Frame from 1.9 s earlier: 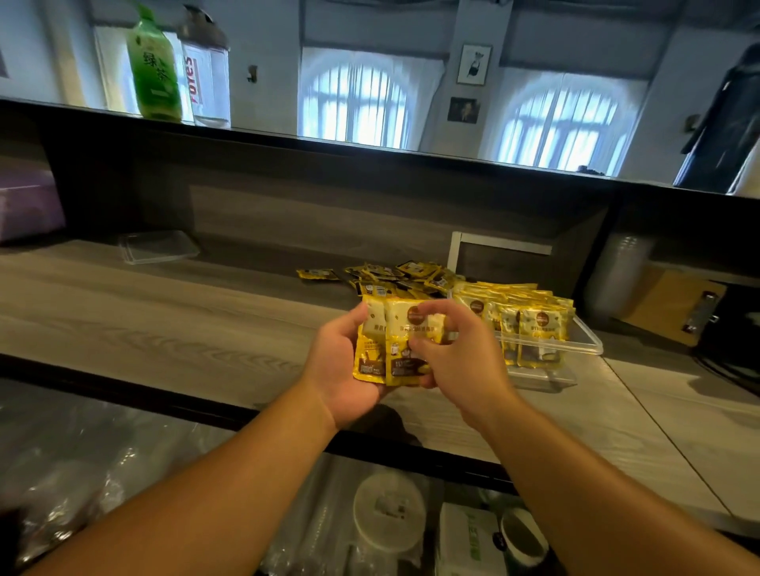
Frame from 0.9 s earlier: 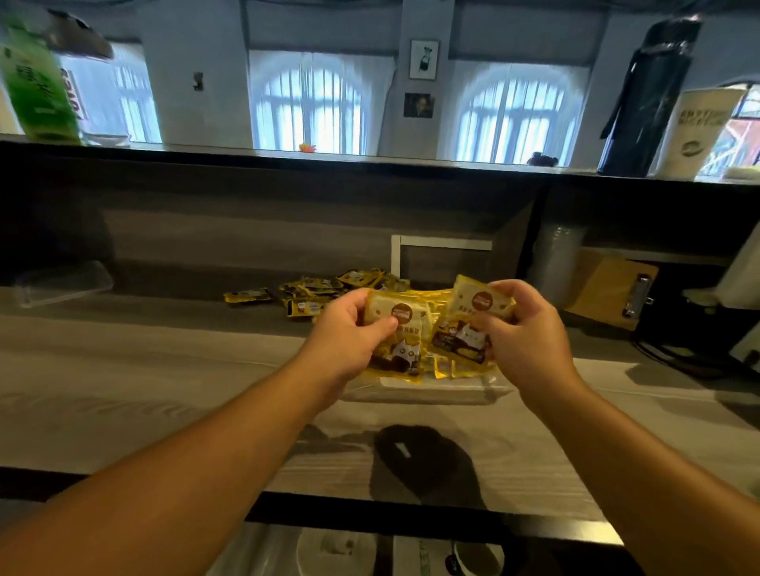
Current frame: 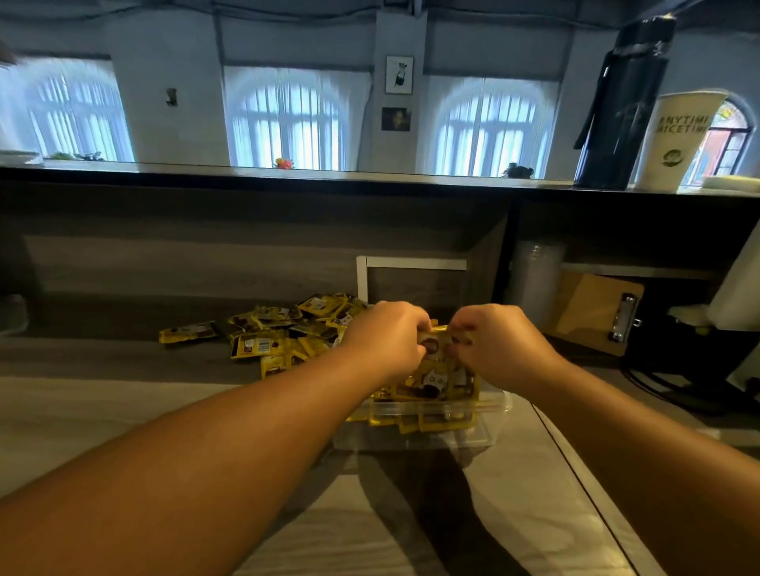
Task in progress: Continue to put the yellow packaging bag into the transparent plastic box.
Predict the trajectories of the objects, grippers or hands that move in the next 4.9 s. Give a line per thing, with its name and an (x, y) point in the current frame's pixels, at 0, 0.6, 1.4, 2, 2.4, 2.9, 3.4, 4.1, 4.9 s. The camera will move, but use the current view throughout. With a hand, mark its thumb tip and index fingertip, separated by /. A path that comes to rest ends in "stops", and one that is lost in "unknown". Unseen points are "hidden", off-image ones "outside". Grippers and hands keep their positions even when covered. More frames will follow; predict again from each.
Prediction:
yellow snack packet: (422, 366) (417, 394) (414, 400) (416, 401) (416, 401) (416, 401) (416, 401) hidden hidden
yellow snack packet: (455, 363) (453, 393) (451, 392) (457, 379) (457, 379) (457, 379) (457, 379) hidden hidden
yellow snack packet: hidden hidden hidden hidden (220, 353) (232, 384) (192, 404) (241, 405) (346, 377)
yellow snack packet: hidden hidden hidden hidden (265, 364) (259, 398) (251, 394) (333, 400) (385, 355)
left hand: (427, 343)/(435, 329) (411, 363)/(418, 350) (397, 370)/(412, 348) (259, 369)/(261, 356) (236, 371)/(247, 357) (247, 393)/(229, 372) (198, 406)/(193, 404) (223, 402)/(258, 394) (337, 359)/(324, 297)
right hand: (450, 341)/(441, 333) (445, 363)/(439, 350) (444, 365)/(434, 347) (268, 342)/(255, 323) (248, 390)/(257, 376) (241, 415)/(253, 384) (251, 401)/(251, 387) (322, 386)/(363, 325) (368, 335)/(378, 298)

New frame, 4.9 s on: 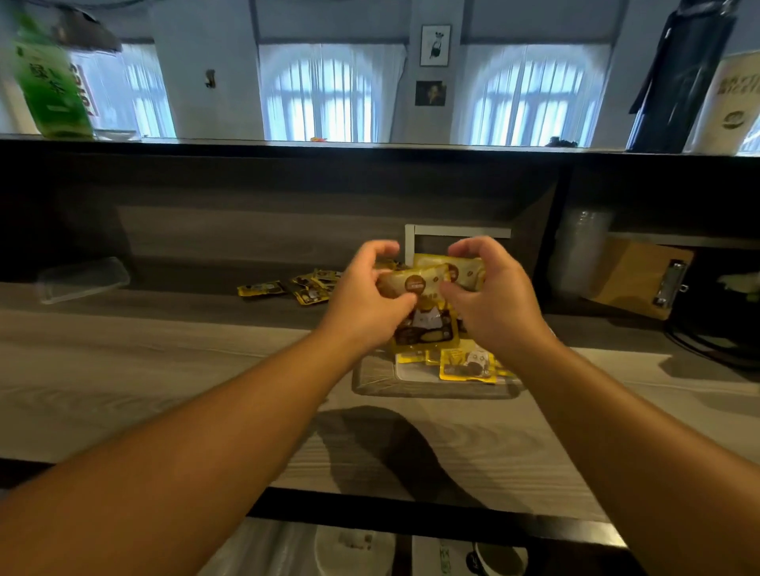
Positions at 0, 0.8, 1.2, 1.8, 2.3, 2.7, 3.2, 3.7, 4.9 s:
yellow snack packet: (422, 308) (427, 317) (424, 340) stops
yellow snack packet: (454, 291) (467, 309) (463, 336) (473, 341) stops
yellow snack packet: hidden hidden hidden hidden (358, 302) (337, 317) (331, 326) (321, 323) (309, 302)
yellow snack packet: hidden hidden hidden hidden (373, 306) (365, 303) (350, 308) (328, 319) (325, 295)
left hand: (412, 295)/(401, 244) (429, 301)/(433, 295) (422, 316)/(430, 299) (306, 322)/(304, 301) (314, 325)/(320, 293) (312, 323)/(323, 289) (302, 330)/(322, 293) (301, 330)/(322, 311) (312, 285)/(313, 258)
right hand: (439, 275)/(449, 244) (451, 298)/(445, 287) (443, 321)/(441, 301) (323, 324)/(321, 306) (334, 333)/(343, 316) (326, 330)/(345, 308) (316, 333)/(339, 313) (316, 332)/(324, 291) (320, 277)/(314, 270)

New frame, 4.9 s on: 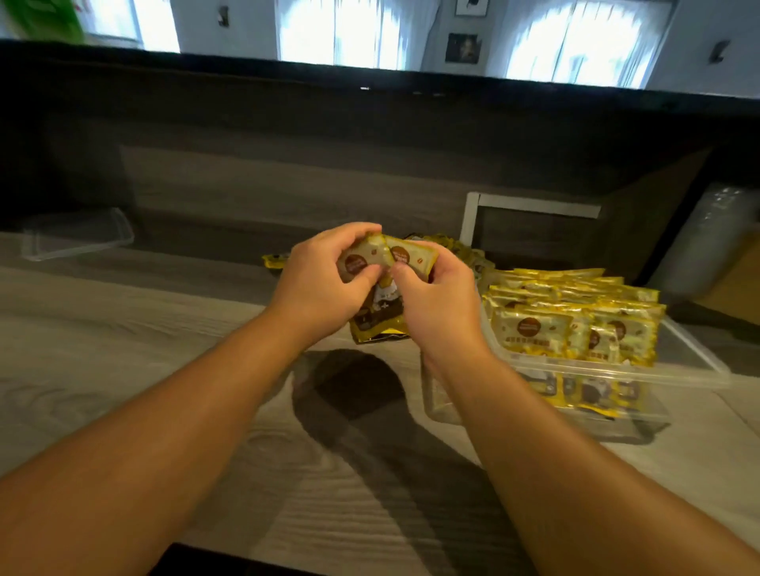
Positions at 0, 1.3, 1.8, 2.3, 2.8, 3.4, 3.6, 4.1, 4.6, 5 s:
yellow snack packet: (370, 289) (593, 322) (586, 363) (578, 349) (578, 346) (567, 343) (572, 340) (571, 347) stops
yellow snack packet: (400, 283) (616, 323) (615, 366) hidden hidden hidden hidden hidden hidden hidden
yellow snack packet: hidden hidden hidden (415, 319) (415, 319) (415, 319) (415, 319) (415, 319) (415, 319) (346, 332)
left hand: (377, 265)/(380, 229) (577, 311)/(594, 299) (572, 350)/(563, 294) (563, 347)/(563, 282) (551, 348)/(577, 264) (560, 357)/(593, 258) (561, 354)/(581, 259) (565, 346)/(580, 246) (402, 317)/(401, 275) (366, 349)/(339, 334)
right hand: (392, 256)/(389, 247) (609, 294)/(615, 287) (587, 305)/(608, 353) (578, 411)/(593, 405) (613, 336)/(609, 297) (588, 346)/(587, 271) (587, 348)/(583, 276) (586, 347)/(579, 250) (457, 281)/(447, 228) (378, 330)/(365, 307)

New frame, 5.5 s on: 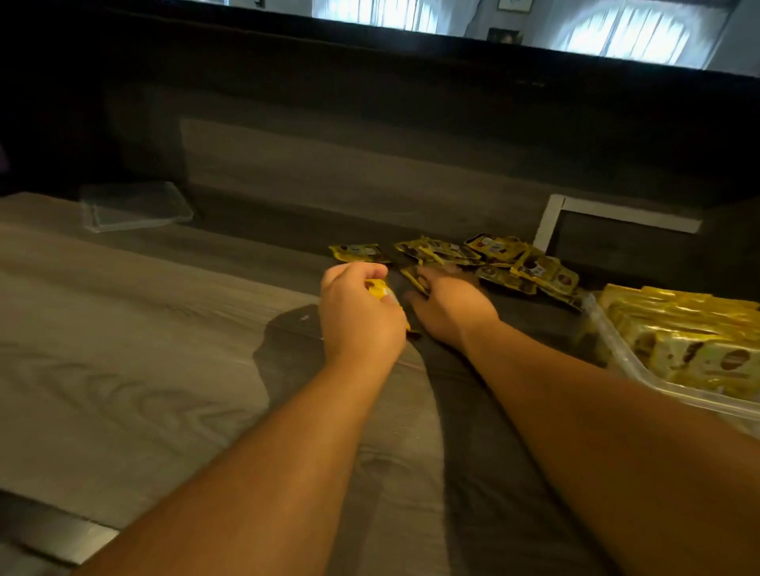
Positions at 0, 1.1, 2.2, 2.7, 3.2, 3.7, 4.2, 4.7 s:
yellow snack packet: (382, 299) hidden outside outside outside hidden hidden hidden
yellow snack packet: (418, 280) outside outside outside outside outside stops
yellow snack packet: (359, 253) (359, 253) (359, 253) (359, 253) (359, 253) (359, 253) (366, 253) (379, 310)
yellow snack packet: hidden hidden hidden hidden hidden hidden (421, 253) (425, 315)
left hand: (378, 295)/(381, 264) outside outside (750, 373)/outside outside/(743, 315) (438, 305)/(426, 278) (383, 282)/(372, 249) (388, 327)/(369, 306)
right hand: (408, 292)/(419, 278) outside outside outside outside (508, 297)/(498, 292) (404, 283)/(400, 255) (426, 316)/(439, 315)

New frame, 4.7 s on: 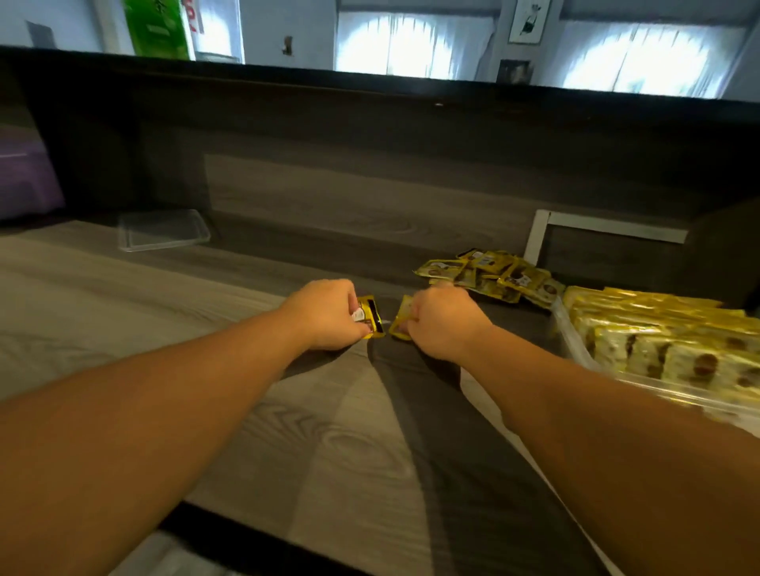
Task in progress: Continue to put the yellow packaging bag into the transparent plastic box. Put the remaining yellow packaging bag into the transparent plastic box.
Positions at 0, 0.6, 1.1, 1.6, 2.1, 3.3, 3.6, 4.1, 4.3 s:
yellow snack packet: (367, 316) (415, 311) (533, 305) (705, 303) (731, 320) (700, 403) (706, 409) (703, 403) (703, 403)
yellow snack packet: (405, 318) (493, 407) (736, 329) outside outside outside outside outside outside
left hand: (370, 328)/(354, 310) (444, 332)/(418, 312) (560, 300)/(557, 291) (719, 331)/(726, 272) outside (738, 363)/(748, 366) outside/(747, 339) (502, 294)/(498, 277) (444, 312)/(446, 289)
right hand: (405, 318)/(419, 319) (488, 384)/(495, 357) (744, 296)/(732, 252) outside outside outside/(755, 350) outside/(749, 335) (588, 376)/(550, 345) (486, 363)/(465, 321)

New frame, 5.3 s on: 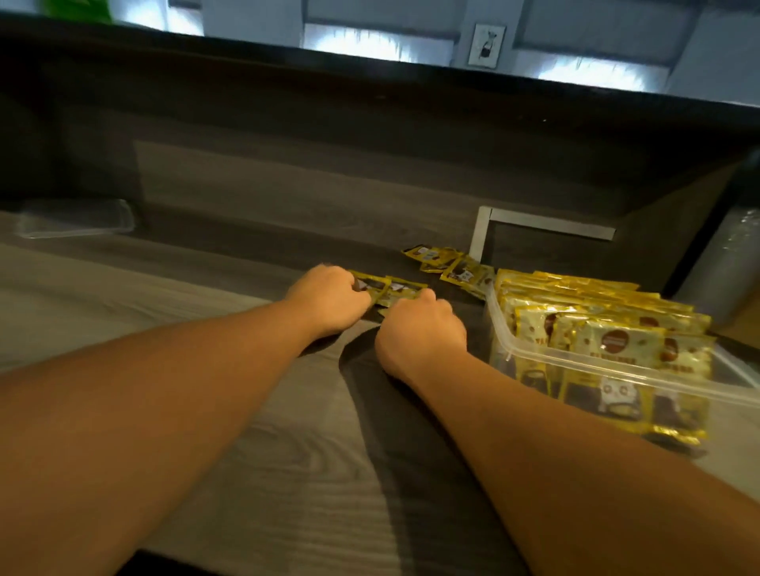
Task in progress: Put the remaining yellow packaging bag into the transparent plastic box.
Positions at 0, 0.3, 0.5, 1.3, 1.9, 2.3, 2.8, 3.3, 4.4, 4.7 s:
yellow snack packet: (366, 285) (356, 324) (362, 319) (554, 270) (596, 314) (646, 318) (591, 318) (563, 372) (564, 360) (564, 360)
yellow snack packet: (404, 295) (391, 348) (406, 380) (727, 308) outside (720, 312) (661, 337) (643, 391) (634, 372) (634, 372)
yellow snack packet: hidden (398, 319) (397, 336) (397, 336) (397, 336) (397, 336) hidden hidden (381, 320) (337, 278)
left hand: (362, 297)/(351, 312) (356, 344)/(355, 308) (342, 337)/(352, 292) (546, 292)/(542, 215) (584, 293)/(584, 253) (652, 287)/(675, 238) (614, 299)/(647, 284) (584, 347)/(603, 336) (389, 331)/(368, 279) (340, 292)/(316, 236)
right hand: (391, 333)/(403, 315) (407, 377)/(412, 345) (397, 419)/(430, 368) outside/(725, 259) outside (710, 282)/(713, 271) (634, 330)/(645, 268) (624, 336)/(597, 330) (400, 325)/(411, 290) (408, 297)/(416, 294)

